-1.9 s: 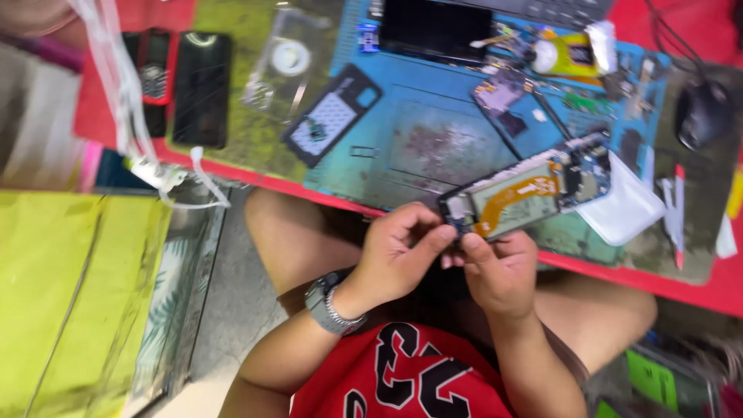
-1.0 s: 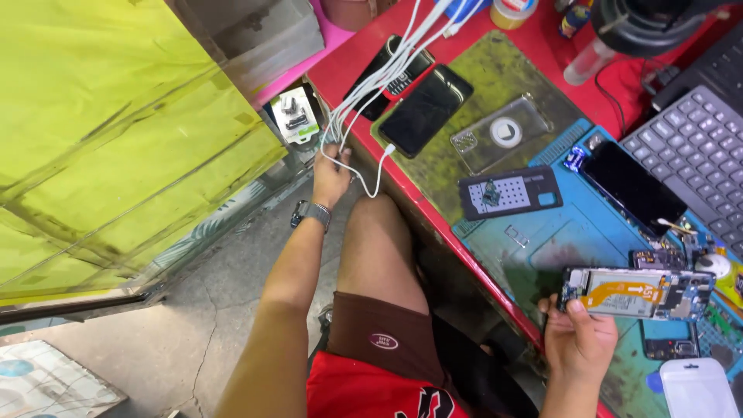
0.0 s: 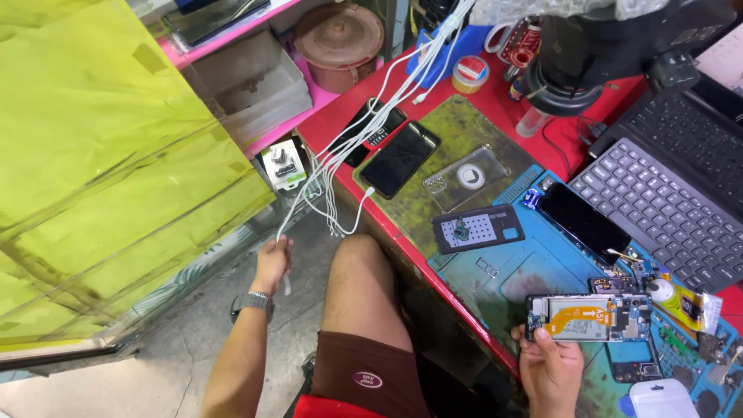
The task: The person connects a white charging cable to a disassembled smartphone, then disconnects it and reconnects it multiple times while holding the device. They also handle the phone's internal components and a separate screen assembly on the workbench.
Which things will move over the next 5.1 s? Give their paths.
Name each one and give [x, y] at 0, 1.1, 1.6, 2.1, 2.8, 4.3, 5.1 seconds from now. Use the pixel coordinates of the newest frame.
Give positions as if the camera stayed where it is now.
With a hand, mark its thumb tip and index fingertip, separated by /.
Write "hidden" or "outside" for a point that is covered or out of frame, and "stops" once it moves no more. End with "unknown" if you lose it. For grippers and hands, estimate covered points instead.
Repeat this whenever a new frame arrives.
disassembled smartphone with orange flex cable: [587, 318] [593, 334] [624, 341] [612, 343] [602, 340] [627, 366] [620, 371]
white charging cable: [329, 217] [329, 217] [329, 217] [326, 188] [335, 180] [433, 214] [442, 209]
white charging cable: [310, 182] [354, 246] [320, 215] hidden hidden hidden hidden
left hand: [283, 235]/[292, 245] [435, 338]/[429, 326] [277, 316]/[283, 316] [369, 198]/[367, 195] [366, 221]/[363, 212] [526, 360]/[553, 352] [524, 366]/[542, 355]
right hand: [538, 331]/[544, 318] [536, 345]/[540, 329] [562, 340]/[571, 327] [554, 344]/[550, 340] [550, 341]/[555, 330] [559, 377]/[544, 364] [547, 378]/[528, 379]

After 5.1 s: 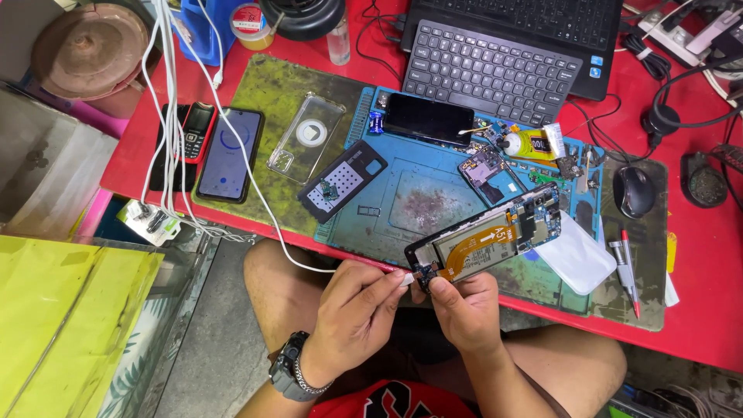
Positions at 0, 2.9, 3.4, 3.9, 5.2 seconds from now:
disassembled smartphone with orange flex cable: [484, 238] [475, 266] [478, 270] [480, 269] [474, 278]
white charging cable: [258, 189] hidden hidden [294, 195] [290, 214]
left hand: [398, 289]/[403, 273] [482, 221]/[482, 221] [484, 207]/[488, 189] [478, 208]/[487, 191] [472, 209]/[477, 196]

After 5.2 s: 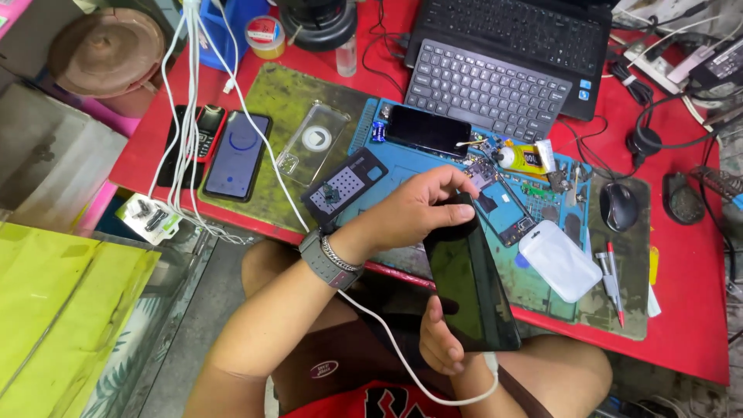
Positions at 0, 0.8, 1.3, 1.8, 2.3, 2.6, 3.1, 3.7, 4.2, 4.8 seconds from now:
disassembled smartphone with orange flex cable: [470, 276] [386, 260] [396, 264] [453, 229] [484, 233] [479, 235] [495, 218] [499, 214] [503, 221] [503, 227]
white charging cable: [296, 211] [295, 203] [295, 205] [310, 200] [315, 191] [301, 184] [279, 187] [300, 182] stops
left hand: [470, 211]/[475, 199] [362, 184]/[368, 208] [380, 192]/[381, 209] [433, 246]/[439, 233] [453, 294]/[458, 273] [438, 288]/[449, 273] [449, 282]/[449, 261] [444, 279]/[444, 252] [447, 281]/[443, 259] [443, 284]/[438, 264]
right hand: [463, 302]/[433, 316] [406, 319]/[393, 291] [404, 315]/[398, 302] [441, 291]/[437, 280] [448, 289]/[450, 267] [451, 289]/[449, 264] [465, 271]/[461, 255] [463, 277]/[463, 265] [463, 287]/[463, 275] [460, 289]/[458, 287]

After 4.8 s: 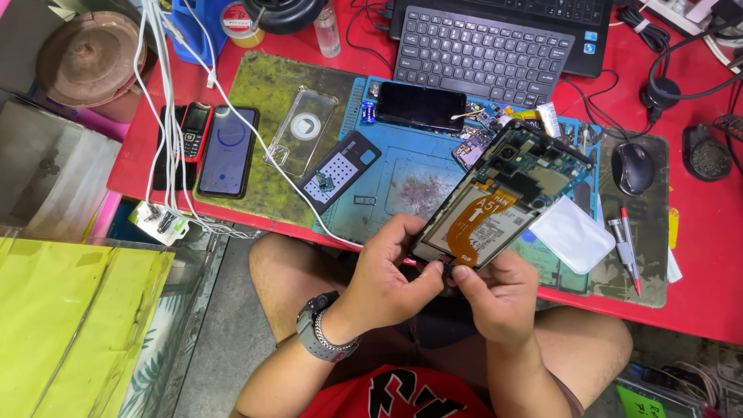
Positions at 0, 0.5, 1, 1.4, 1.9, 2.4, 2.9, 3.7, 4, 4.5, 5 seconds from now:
disassembled smartphone with orange flex cable: [499, 200] [534, 231] [529, 269] [455, 284] [402, 301] [419, 299] [429, 278] [421, 285] [413, 262] [468, 194] [465, 195]
white charging cable: [284, 176] [301, 205] [298, 209] [277, 193] [277, 204] [275, 188] [268, 180] [270, 201] [273, 179] [294, 193] [285, 180]
left hand: [438, 265]/[431, 245] [450, 315]/[466, 276] [454, 286]/[466, 231] [450, 224]/[476, 201] [405, 204]/[392, 227] [396, 286]/[407, 255] [410, 272]/[413, 252] [413, 270]/[409, 246] [383, 258]/[397, 227] [430, 233]/[433, 224] [445, 248]/[440, 237]
right hand: [460, 268]/[458, 266] [509, 288]/[513, 293] [506, 317]/[510, 331] [480, 335]/[456, 342] [422, 346]/[403, 345] [450, 348]/[443, 351] [455, 315]/[439, 318] [443, 324]/[420, 323] [439, 314]/[416, 306] [452, 248]/[450, 235] [445, 247]/[448, 241]

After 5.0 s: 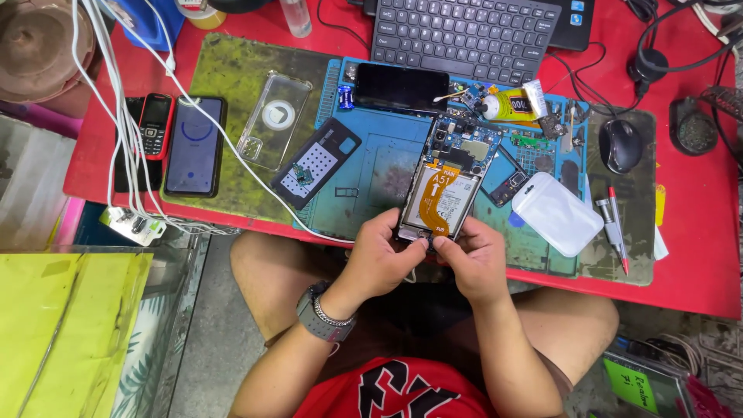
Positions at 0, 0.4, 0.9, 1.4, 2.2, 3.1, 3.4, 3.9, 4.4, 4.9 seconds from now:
disassembled smartphone with orange flex cable: [449, 182] [449, 182] [461, 184] [483, 234] [492, 281] [486, 200] [489, 201] [480, 199] [470, 191] [464, 193]
left hand: [430, 239]/[425, 228] [426, 238]/[424, 231] [430, 250]/[429, 234] [431, 262]/[432, 249] [429, 264]/[431, 259] [428, 268]/[421, 270] [426, 268]/[424, 269] [425, 275]/[422, 274] [428, 258]/[422, 249] [429, 256]/[422, 246]
right hand: [431, 237]/[433, 230] [429, 238]/[431, 236] [433, 241]/[434, 237] [445, 264]/[446, 252] [432, 294]/[438, 271] [447, 273]/[448, 262] [448, 275]/[448, 275] [451, 275]/[447, 265] [440, 271]/[438, 256] [440, 271]/[434, 243]

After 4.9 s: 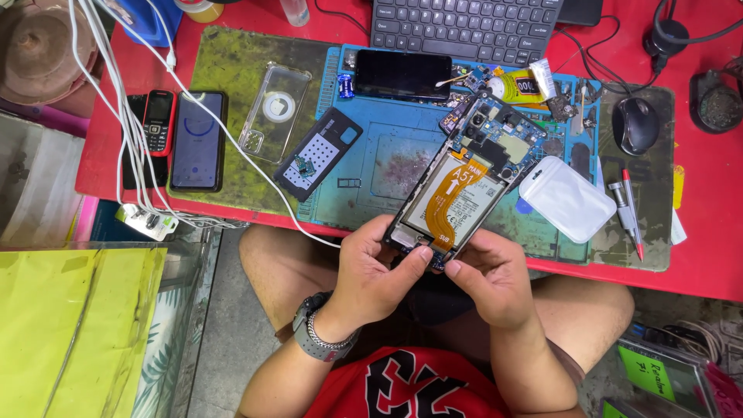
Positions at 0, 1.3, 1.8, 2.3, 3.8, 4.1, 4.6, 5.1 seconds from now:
disassembled smartphone with orange flex cable: [467, 181] [472, 180] [501, 181] [486, 162] [480, 183] [481, 186] [492, 179] [499, 178]
white charging cable: [260, 172] [258, 174] [255, 176] [213, 166] [224, 178] [222, 174] [245, 171] [238, 167]
left hand: [431, 247]/[425, 237] [419, 241]/[424, 235] [421, 251]/[421, 236] [412, 237]/[407, 224] [410, 258]/[399, 245] [406, 266]/[399, 252] [409, 256]/[422, 263] [416, 261]/[411, 260]
right hand: [444, 262]/[437, 233] [442, 243]/[443, 238] [456, 240]/[451, 241] [453, 212]/[451, 200] [446, 241]/[449, 240] [447, 246]/[445, 233] [452, 242]/[451, 243] [456, 236]/[456, 245]

